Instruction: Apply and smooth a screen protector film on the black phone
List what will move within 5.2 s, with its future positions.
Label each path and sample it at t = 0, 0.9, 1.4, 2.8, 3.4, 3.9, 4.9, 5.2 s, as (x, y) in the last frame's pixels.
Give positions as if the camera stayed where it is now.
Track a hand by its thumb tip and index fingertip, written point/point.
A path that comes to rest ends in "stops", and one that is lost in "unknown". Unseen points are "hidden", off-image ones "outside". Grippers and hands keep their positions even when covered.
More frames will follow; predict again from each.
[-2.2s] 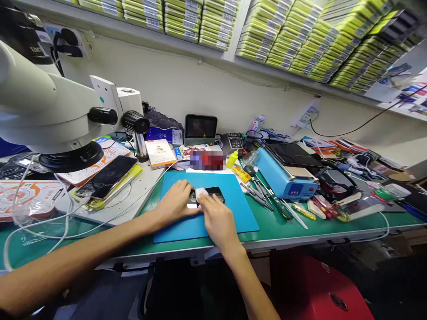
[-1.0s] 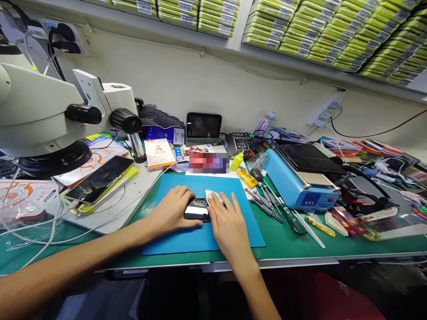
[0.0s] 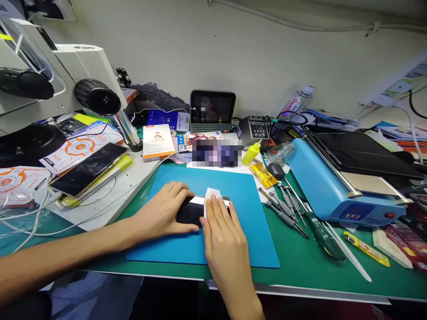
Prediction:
white cleaning wipe: (211, 196) (221, 200) (216, 201) (185, 213) (237, 214) hidden hidden hidden
left hand: (198, 227)/(194, 199) (199, 228)/(194, 200) (197, 230)/(194, 199) (169, 205)/(178, 175) (187, 222)/(189, 194) (187, 224)/(189, 196) stops
right hand: (205, 222)/(206, 201) (213, 229)/(217, 201) (202, 235)/(211, 202) (162, 243)/(175, 210) (238, 218)/(240, 205) (214, 200)/(218, 197) (210, 197)/(215, 194) (214, 196)/(214, 195)

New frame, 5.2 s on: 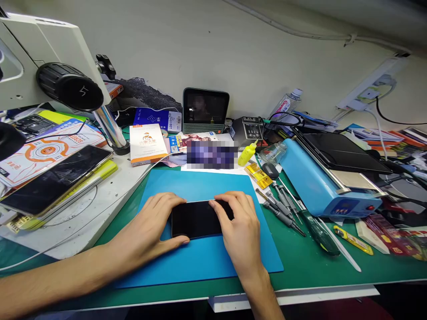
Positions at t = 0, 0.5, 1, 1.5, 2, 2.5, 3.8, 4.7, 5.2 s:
white cleaning wipe: hidden hidden hidden hidden hidden (244, 219) (205, 222) (180, 211) (174, 217)
left hand: (185, 235)/(186, 204) (185, 234)/(186, 204) (185, 235)/(186, 203) (185, 234)/(186, 203) (186, 232)/(187, 203) (186, 235)/(188, 201) (188, 237)/(189, 203) (163, 219)/(180, 195) (158, 216)/(178, 195)
right hand: (214, 201)/(214, 200) (209, 203)/(215, 199) (214, 200)/(214, 199) (209, 205)/(214, 199) (235, 203)/(230, 195) (247, 233)/(244, 227) (196, 249)/(203, 214) (173, 249)/(184, 215) (151, 258)/(168, 218)

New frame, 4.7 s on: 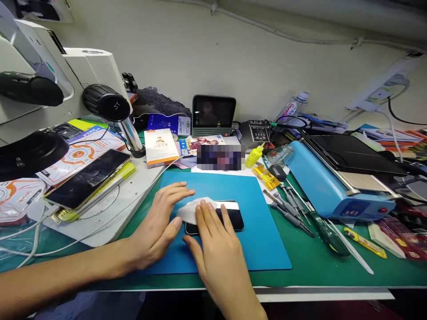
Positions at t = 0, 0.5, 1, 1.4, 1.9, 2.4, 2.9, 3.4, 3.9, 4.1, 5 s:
white cleaning wipe: (193, 211) (188, 215) (205, 227) (220, 215) (206, 221) (216, 212) (198, 218) (209, 223) (218, 234) (222, 214) (214, 205)
left hand: (180, 217)/(195, 195) (177, 213)/(193, 195) (187, 215)/(197, 196) (194, 224)/(198, 204) (199, 230)/(198, 204) (198, 230)/(198, 204) (198, 230)/(199, 205) (198, 231)/(199, 204) (198, 230)/(199, 204) (198, 230)/(199, 203) (189, 211)/(195, 191)
right hand: (188, 245)/(197, 214) (169, 252)/(183, 216) (197, 243)/(205, 216) (210, 234)/(216, 211) (209, 236)/(210, 212) (215, 230)/(214, 207) (210, 238)/(205, 213) (217, 237)/(211, 212) (224, 252)/(219, 226) (228, 234)/(227, 209) (211, 236)/(217, 207)

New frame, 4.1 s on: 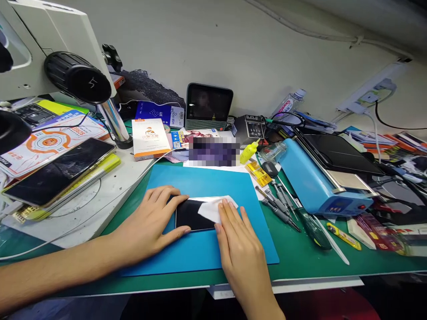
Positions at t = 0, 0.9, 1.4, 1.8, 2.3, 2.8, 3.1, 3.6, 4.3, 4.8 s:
white cleaning wipe: (213, 209) (205, 200) (191, 225) (180, 227) (186, 241) (250, 205) (254, 209) stops
yellow squeeze bottle: (249, 152) (249, 152) (249, 152) (249, 152) (249, 152) (249, 152) (249, 152) (253, 152) (217, 240) (226, 240)
left hand: (188, 226)/(190, 198) (179, 207)/(186, 186) (173, 198)/(186, 186) (167, 195)/(184, 184) (170, 201)/(185, 185) (187, 228)/(194, 195) (188, 228)/(193, 196) (187, 229)/(193, 195) (187, 229)/(191, 189) (187, 229)/(191, 191)
right hand: (219, 230)/(219, 204) (201, 232)/(209, 203) (187, 246)/(193, 213) (172, 247)/(174, 217) (209, 251)/(188, 235) (263, 211)/(257, 196) (261, 169)/(272, 153) (246, 155)/(251, 151) (222, 247)/(221, 227) (232, 248)/(229, 225)

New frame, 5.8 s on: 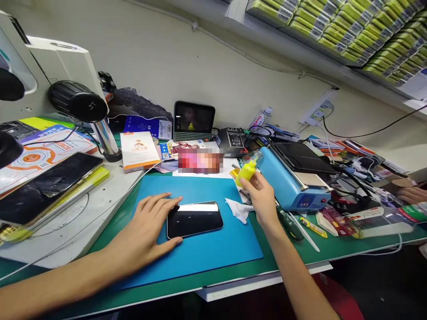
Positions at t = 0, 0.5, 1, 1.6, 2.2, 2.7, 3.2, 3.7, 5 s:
white cleaning wipe: (239, 210) (239, 210) (232, 210) (214, 223) (207, 219) (203, 226) (198, 230) (186, 231) (182, 216)
yellow squeeze bottle: (247, 172) (229, 160) stops
left hand: (178, 233)/(183, 200) (178, 233)/(183, 199) (178, 231)/(183, 199) (178, 231)/(183, 199) (179, 233)/(183, 200) (180, 233)/(184, 199) (181, 233)/(183, 199) (179, 234)/(183, 198) (161, 206)/(171, 189)
right hand: (241, 176)/(243, 168) (236, 171)/(239, 162) (237, 211)/(233, 208) (219, 255)/(218, 224) (201, 254)/(208, 216) (196, 254)/(204, 216) (189, 258)/(198, 218) (178, 256)/(186, 217) (177, 245)/(188, 211)

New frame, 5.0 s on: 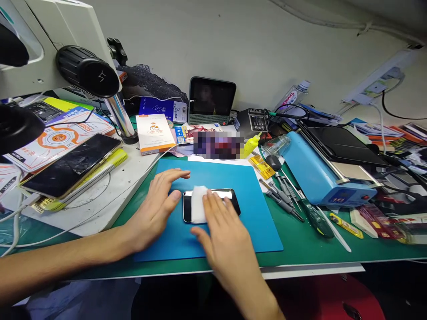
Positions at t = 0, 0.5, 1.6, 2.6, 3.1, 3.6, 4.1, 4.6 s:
white cleaning wipe: (199, 204) (216, 200) (217, 221) (218, 206) (220, 211) (230, 199) (228, 193) (230, 195)
left hand: (178, 192)/(189, 176) (193, 212)/(199, 188) (196, 217)/(201, 188) (197, 217)/(201, 189) (196, 218)/(202, 189) (197, 219)/(202, 190) stops
right hand: (194, 231)/(205, 199) (203, 218)/(216, 192) (214, 233)/(216, 212) (214, 212)/(215, 198) (217, 215)/(216, 200) (230, 215)/(230, 193) (224, 214)/(235, 186) (229, 216)/(236, 189)

